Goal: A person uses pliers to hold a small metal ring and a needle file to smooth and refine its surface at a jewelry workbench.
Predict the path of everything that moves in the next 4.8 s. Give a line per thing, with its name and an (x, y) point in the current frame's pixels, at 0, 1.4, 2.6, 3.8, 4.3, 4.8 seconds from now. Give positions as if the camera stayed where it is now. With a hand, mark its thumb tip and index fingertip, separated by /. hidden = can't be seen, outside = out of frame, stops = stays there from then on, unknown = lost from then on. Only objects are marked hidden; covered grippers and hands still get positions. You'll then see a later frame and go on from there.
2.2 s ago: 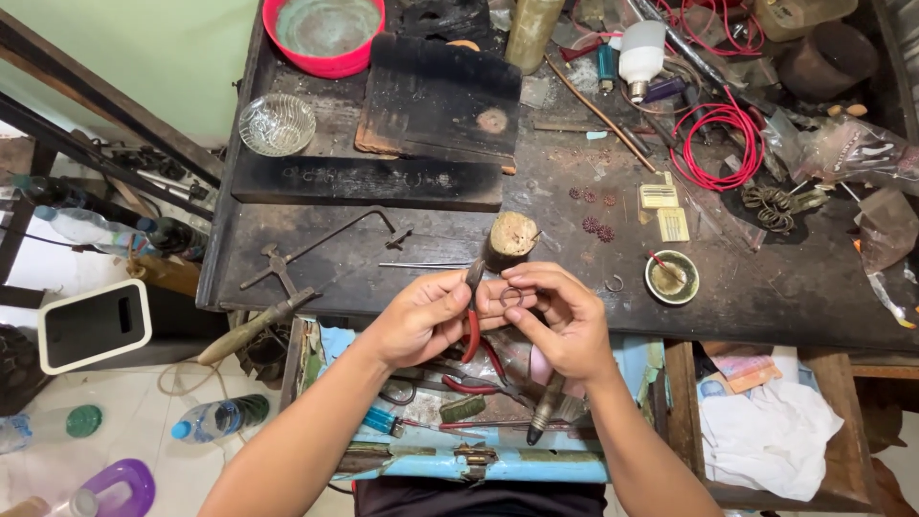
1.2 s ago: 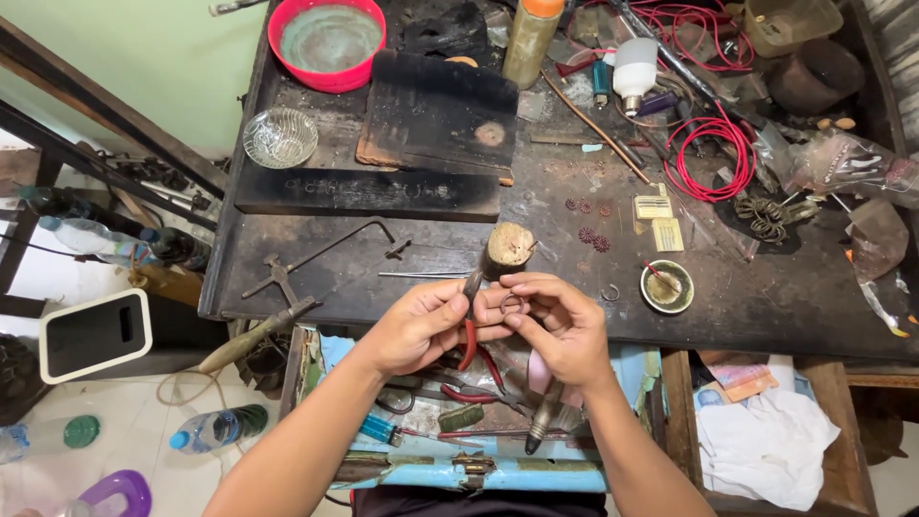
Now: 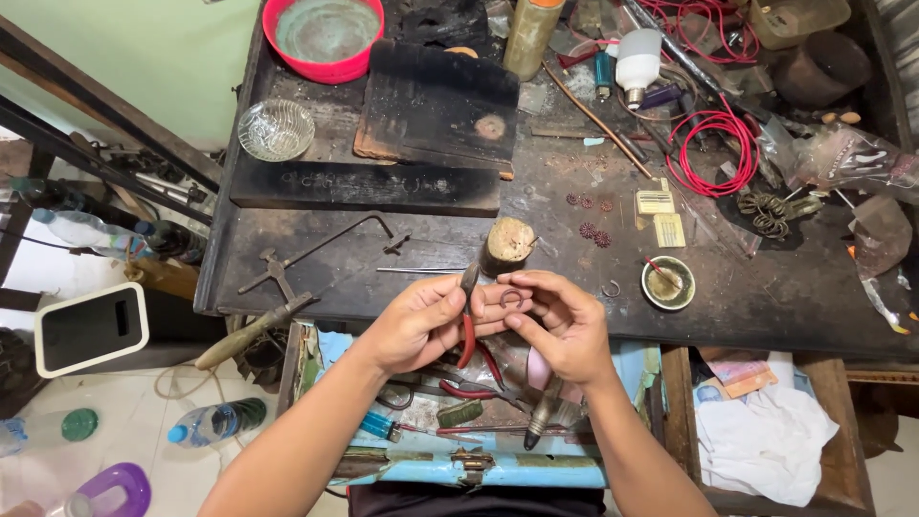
red-handled flat-nose pliers: (468, 313) (469, 313) (468, 312) (480, 324) (483, 331) (483, 336)
left hand: (466, 284)/(493, 308) (469, 280)/(494, 309) (470, 283)/(495, 308) (488, 303)/(504, 320) (503, 314)/(504, 330) (509, 313)/(500, 339)
right hand: (507, 317)/(516, 280) (515, 315)/(516, 283) (514, 312)/(516, 284) (525, 308)/(529, 279) (516, 317)/(521, 284) (516, 318)/(521, 289)

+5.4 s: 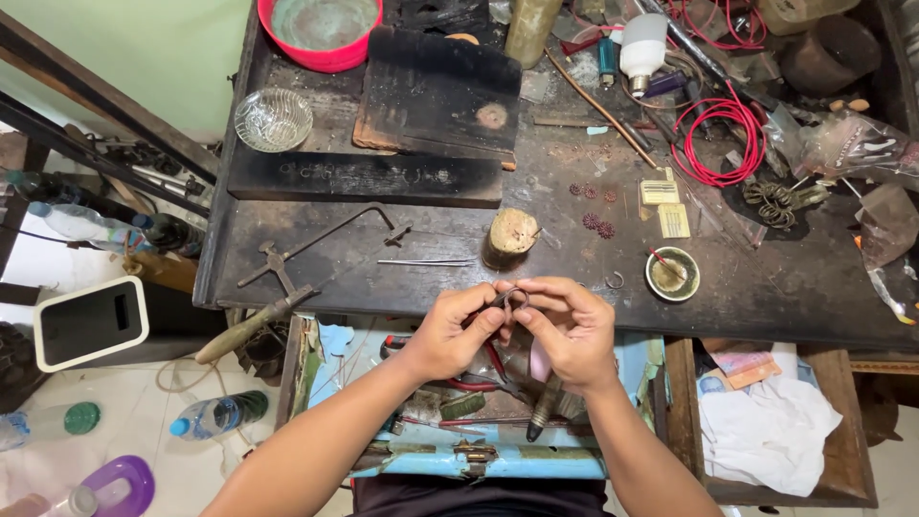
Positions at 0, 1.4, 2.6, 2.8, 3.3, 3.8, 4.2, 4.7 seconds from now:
red-handled flat-nose pliers: (485, 330) (487, 333) (470, 307) (471, 309) (479, 316) (468, 307) (466, 307) (477, 315)
left hand: (505, 307)/(503, 331) (505, 306)/(501, 330) (464, 280)/(485, 307) (464, 285)/(484, 311) (481, 290)/(505, 313) (462, 276)/(491, 299) (461, 277)/(491, 304) (477, 287)/(497, 310)

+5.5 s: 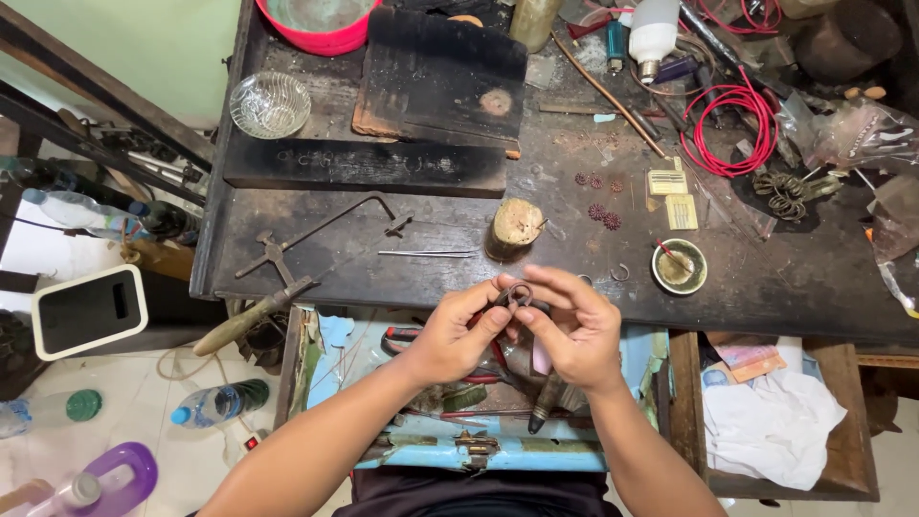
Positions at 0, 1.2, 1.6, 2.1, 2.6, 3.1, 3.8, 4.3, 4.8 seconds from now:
small metal ring: (520, 294) (521, 307) (521, 307) (520, 306) (530, 295) (535, 278) (514, 297) (516, 299) (528, 289)
red-handled flat-nose pliers: (492, 325) (493, 332) (493, 333) (492, 332) (499, 324) (494, 336) (487, 353) stops
left hand: (510, 308)/(519, 324) (515, 310)/(523, 322) (515, 311)/(524, 325) (515, 313)/(525, 324) (513, 319)/(517, 343) (530, 392)/(538, 381) (445, 274)/(501, 251) (446, 274)/(501, 252) (441, 282)/(482, 240)
right hand: (512, 311)/(521, 271) (521, 313)/(530, 297) (523, 314)/(531, 301) (522, 312)/(530, 299) (536, 301)/(539, 282) (528, 287)/(537, 262) (511, 317)/(521, 276) (512, 318)/(526, 285) (518, 303)/(532, 286)

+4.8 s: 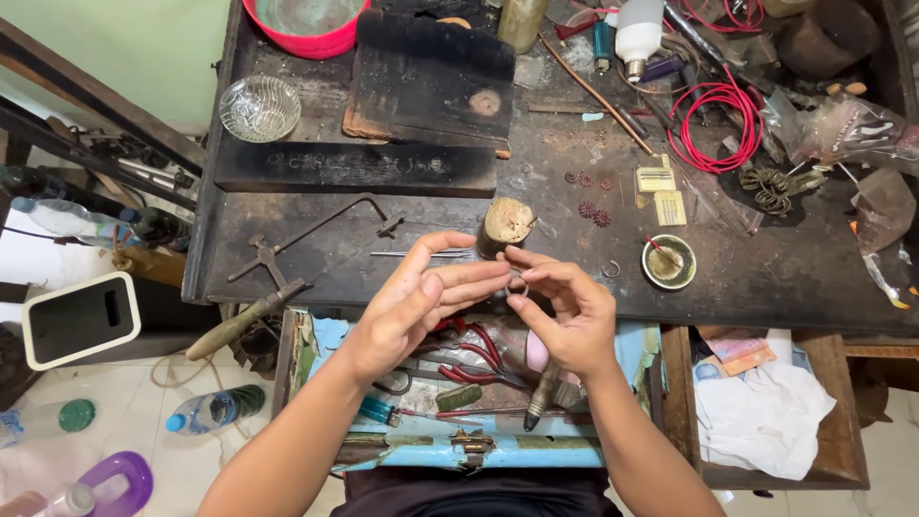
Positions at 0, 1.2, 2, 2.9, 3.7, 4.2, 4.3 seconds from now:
small metal ring: (517, 286) (501, 304) (500, 305) (499, 308) (537, 275) (520, 273) (521, 273)
left hand: (430, 279)/(470, 238) (433, 272)/(500, 241) (431, 270)/(501, 243) (428, 272)/(500, 246) (465, 365)/(471, 360) (497, 382)/(504, 372) (494, 387)/(503, 375)
right hand: (508, 299)/(522, 282) (491, 324)/(506, 282) (492, 323)/(505, 280) (493, 325)/(509, 281) (524, 291)/(544, 264) (515, 290)/(525, 261) (515, 288)/(526, 259)

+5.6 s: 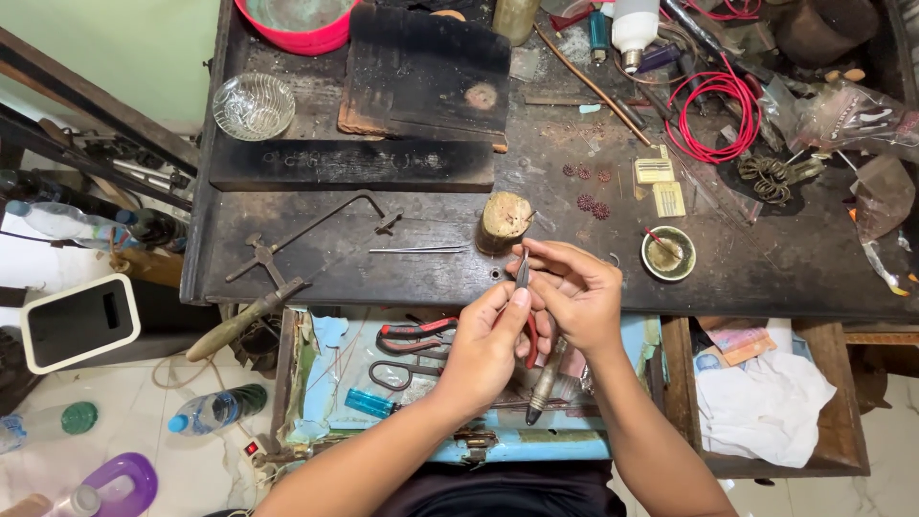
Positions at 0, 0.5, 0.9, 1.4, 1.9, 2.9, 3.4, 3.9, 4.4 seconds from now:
small metal ring: (526, 253) (523, 243) (521, 243) (521, 243) (521, 244) (522, 259) (525, 265) (522, 268) (532, 286)
red-handled needle-nose pliers: (526, 299) (522, 287) (519, 285) (520, 286) (522, 287) (518, 306) (523, 313) (517, 314) (520, 325)
left hand: (523, 292)/(544, 305) (524, 274)/(544, 295) (522, 269)/(540, 293) (523, 270)/(539, 290) (524, 272)/(540, 291) (518, 295)/(539, 309) (526, 309)/(543, 323) (521, 303)/(541, 321) (527, 323)/(518, 353)
right hand: (523, 274)/(527, 244) (526, 260)/(530, 232) (523, 260)/(528, 239) (522, 258)/(527, 239) (522, 257)/(526, 238) (529, 270)/(525, 239) (529, 257)/(526, 244) (523, 266)/(520, 256) (532, 274)/(527, 287)

